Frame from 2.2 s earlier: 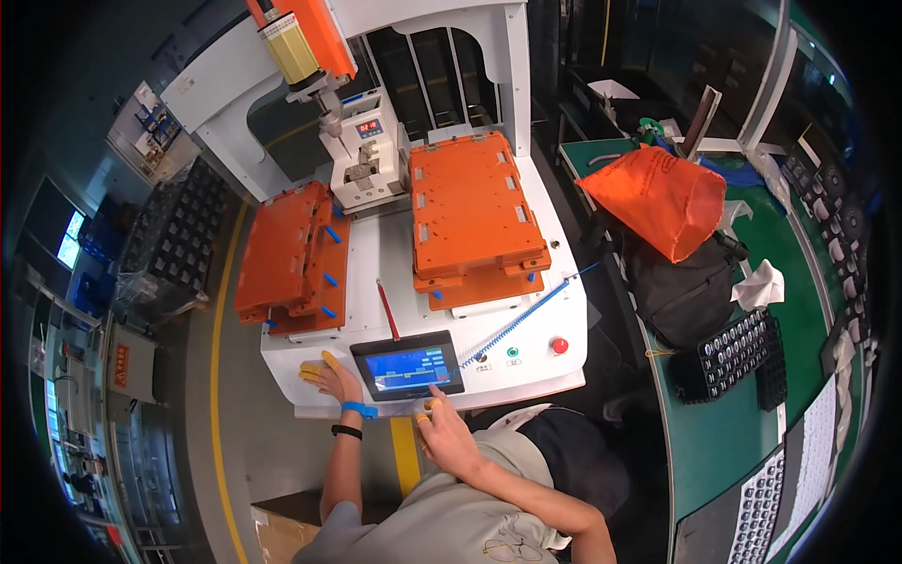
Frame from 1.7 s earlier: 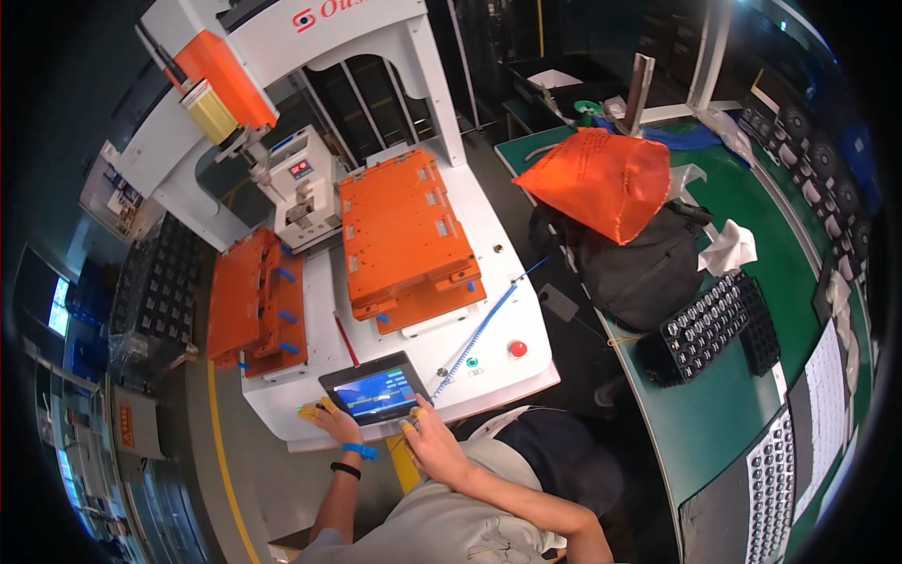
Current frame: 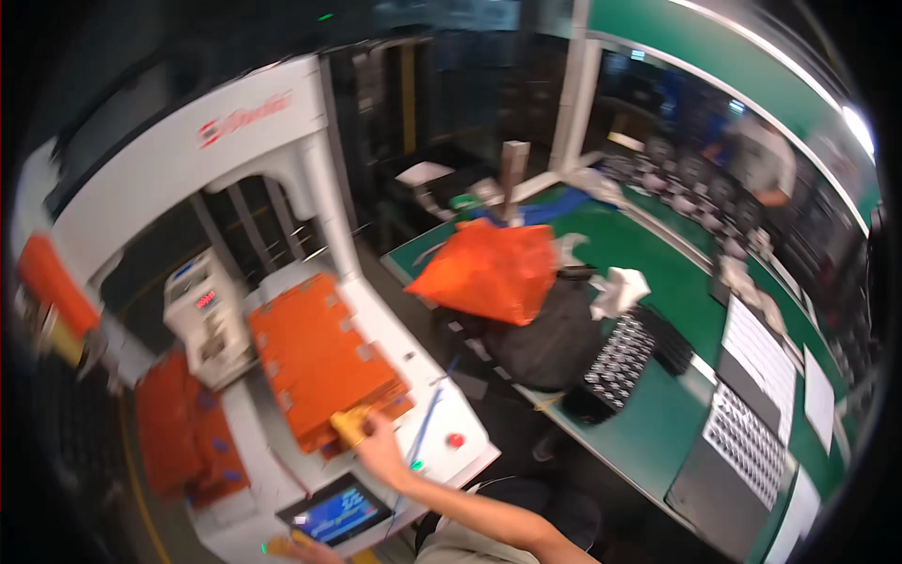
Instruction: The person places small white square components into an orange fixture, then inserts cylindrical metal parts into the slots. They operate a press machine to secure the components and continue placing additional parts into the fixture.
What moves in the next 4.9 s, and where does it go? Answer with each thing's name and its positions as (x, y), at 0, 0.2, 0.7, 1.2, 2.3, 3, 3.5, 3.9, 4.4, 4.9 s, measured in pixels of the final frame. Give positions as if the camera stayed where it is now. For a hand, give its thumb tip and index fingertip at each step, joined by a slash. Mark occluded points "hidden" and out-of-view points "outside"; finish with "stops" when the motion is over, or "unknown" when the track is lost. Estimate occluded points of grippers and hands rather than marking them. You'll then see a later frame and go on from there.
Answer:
orange hinged fixture: (324, 360) (327, 355) (320, 358) (329, 351) (386, 378) (689, 478) (661, 458) (651, 453) (664, 437) (670, 430)
left hand: (290, 523)/(269, 525) (291, 477)/(262, 474) (292, 465)/(262, 453) (289, 479)/(263, 458) (400, 492)/(413, 470) (593, 508)/(606, 500) (586, 484)/(591, 484) (588, 494)/(586, 473) (608, 471)/(605, 451) (609, 467)/(606, 446)
right hand: (340, 412)/(344, 415) (330, 400)/(335, 421) (325, 392)/(332, 420) (327, 375)/(334, 411) (484, 429)/(447, 400) (662, 559)/(682, 523) (645, 520)/(653, 499) (635, 501)/(641, 483) (617, 496)/(609, 488) (625, 483)/(660, 454)

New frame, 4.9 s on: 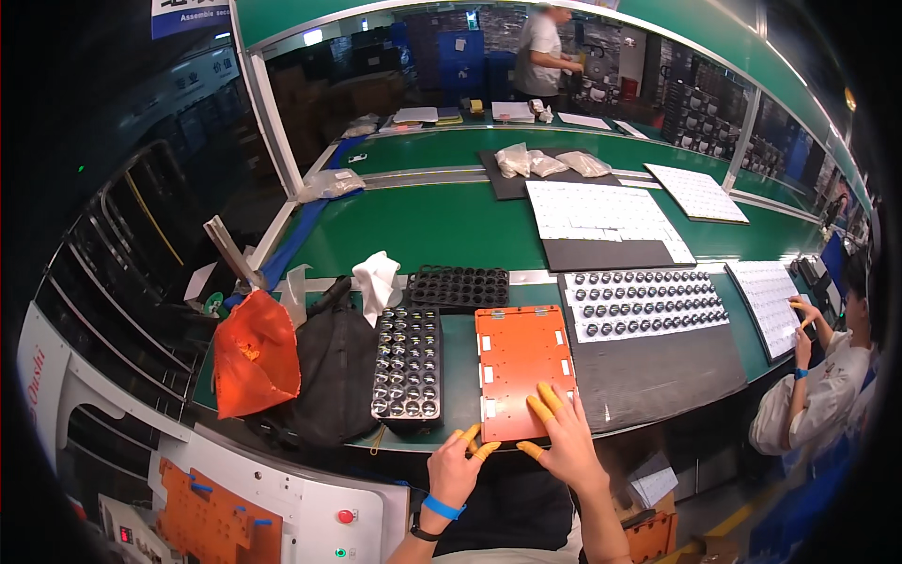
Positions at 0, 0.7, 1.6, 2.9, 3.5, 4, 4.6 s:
orange hinged fixture: (526, 371) (530, 372) (521, 320) stops
white square board with metal cylinder: hidden hidden (554, 339) (554, 340) (646, 323) (632, 377) (632, 377)
white square board with metal cylinder: hidden hidden (560, 369) (558, 371) (657, 330) (655, 373) (687, 356)
right hand: (526, 444)/(535, 399) (541, 396)/(555, 355) (550, 241)/(548, 246) (564, 344)/(576, 353) (644, 332)/(658, 338) (647, 386)/(659, 372) (692, 367)/(695, 352)

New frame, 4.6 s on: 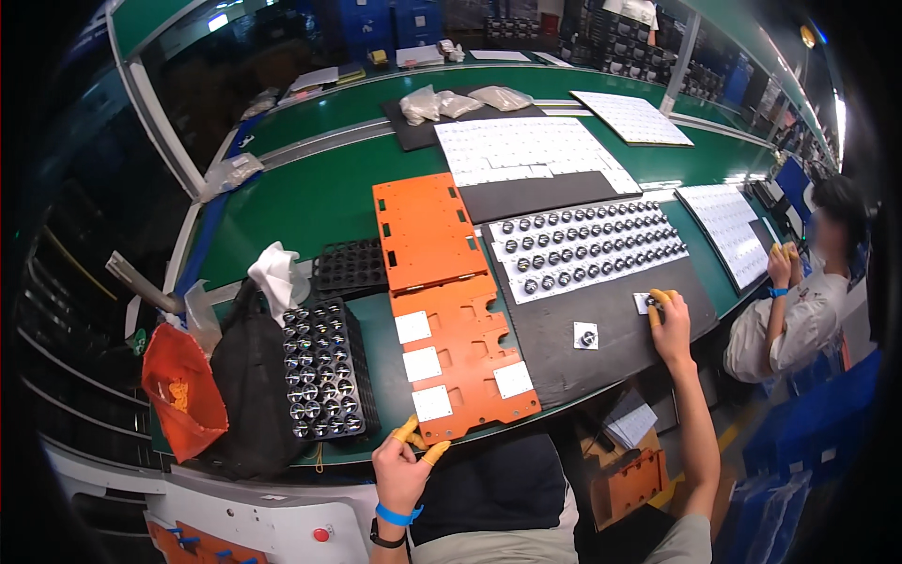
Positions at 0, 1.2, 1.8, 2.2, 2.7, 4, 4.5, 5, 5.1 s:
white square board with metal cylinder: (585, 336) (585, 336) (585, 336) (585, 336) (587, 337) (680, 275) stops
white square board with metal cylinder: (647, 302) (681, 273) (687, 266) (689, 263) stops
left hand: (445, 448)/(416, 418) (427, 445)/(404, 422) (429, 445)/(406, 422) (435, 446)/(410, 422) stops
right hand: (654, 310)/(656, 293) (680, 274)/(685, 268) (687, 267)/(692, 261) (689, 263)/(697, 253) (579, 347)/(594, 328) (678, 276)/(685, 270) (677, 271)/(688, 265) (674, 269)/(700, 261) (674, 269)/(698, 261)

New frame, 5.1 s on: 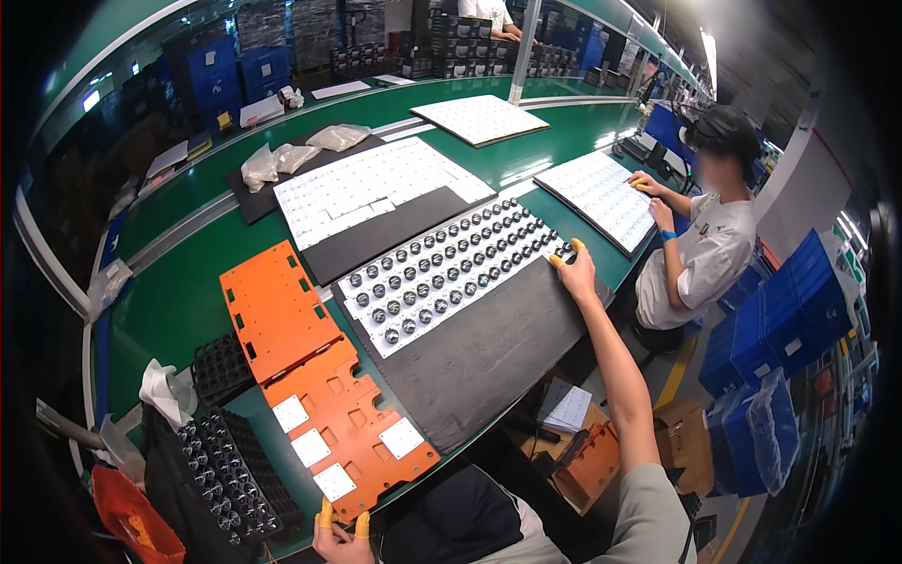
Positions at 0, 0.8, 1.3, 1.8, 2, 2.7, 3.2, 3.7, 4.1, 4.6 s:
white square board with metal cylinder: (400, 439) (400, 439) (399, 436) (402, 437) (404, 435) (405, 436) (481, 321) (547, 302) (550, 277) (551, 262)
white square board with metal cylinder: (334, 482) (334, 482) (336, 478) (367, 449) (368, 450) (374, 449) (376, 454) (382, 457) stops
left hand: (365, 513)/(332, 502) (345, 498)/(328, 491) (326, 474)/(327, 489) (351, 445)/(358, 454) (352, 445)/(361, 455) (356, 444)/(363, 453) (359, 449)/(364, 457) (362, 453)/(367, 461) stops
right hand: (552, 257)/(576, 240) (474, 343)/(479, 336) (402, 430)/(430, 426) (402, 427)/(419, 434) (401, 423)/(416, 431) (402, 424)/(415, 433) (486, 327)/(491, 328) (561, 301)/(563, 291) (550, 279)/(558, 269) (548, 262)/(557, 255)

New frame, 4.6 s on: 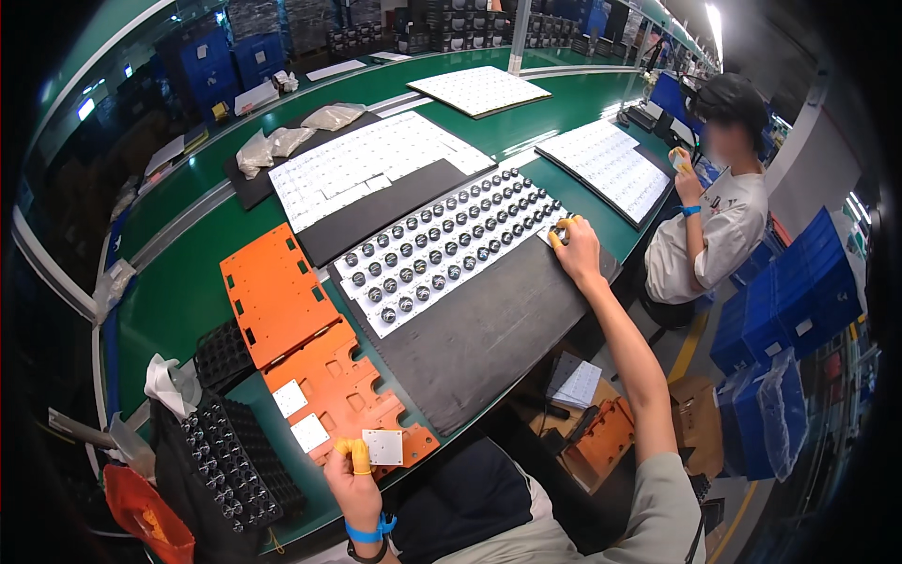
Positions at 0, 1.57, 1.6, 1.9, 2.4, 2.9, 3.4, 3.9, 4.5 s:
white square board with metal cylinder: (382, 447) (419, 411) (428, 397) (536, 255) (540, 242) stops
left hand: (358, 441)/(366, 451) (405, 415)/(418, 409) (407, 415)/(411, 407) (329, 415)/(316, 407) (294, 407)/(287, 410) (284, 405)/(270, 401) (280, 419)/(274, 413) (273, 405)/(270, 410) (265, 413)/(273, 418)
right hand: (553, 234)/(561, 226) (435, 419)/(434, 393) (445, 398)/(445, 375) (535, 265)/(543, 253) (541, 245)/(547, 231) (542, 241)/(548, 229) (548, 238)/(553, 222) (557, 238)/(561, 221) (565, 248)/(566, 231)

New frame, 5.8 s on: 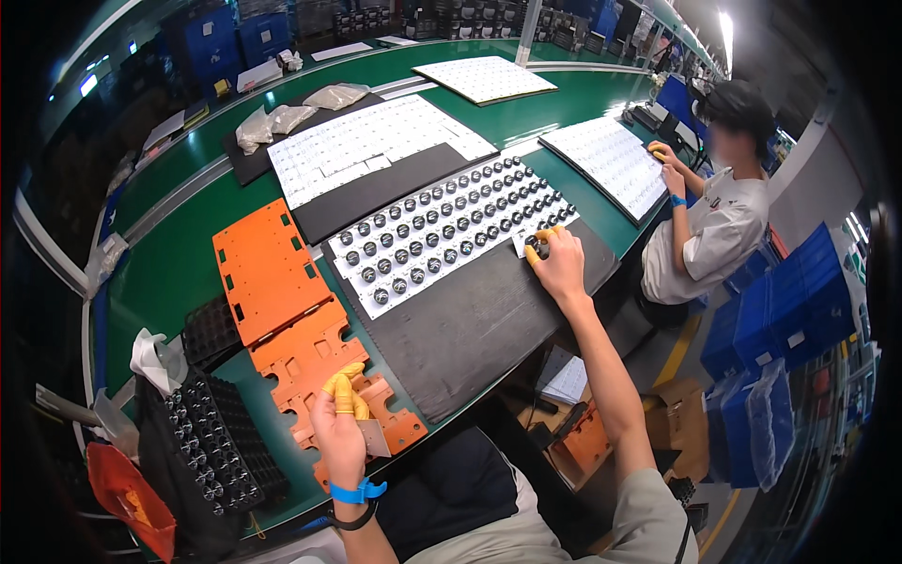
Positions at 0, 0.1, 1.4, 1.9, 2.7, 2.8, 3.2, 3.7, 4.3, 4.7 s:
white square board with metal cylinder: (374, 437) (372, 437) (381, 444) (443, 400) (525, 249) (524, 248) (519, 246) (521, 246) (511, 241) (503, 236)
left hand: (342, 381)/(356, 368) (339, 380)/(353, 368) (360, 378)/(380, 358) (399, 322)/(411, 300) (401, 361)/(396, 346) (400, 363)/(397, 347) (406, 366)/(403, 352) (411, 369)/(409, 358) (385, 394)/(367, 371) (394, 404)/(375, 379)
right hand: (528, 250)/(538, 239) (530, 247)/(539, 234) (463, 341)/(466, 316) (447, 395)/(448, 362) (522, 252)/(528, 238) (521, 251)/(528, 237) (518, 249)/(525, 235) (518, 249)/(527, 234) (470, 196)/(476, 182) (364, 191)/(376, 161)

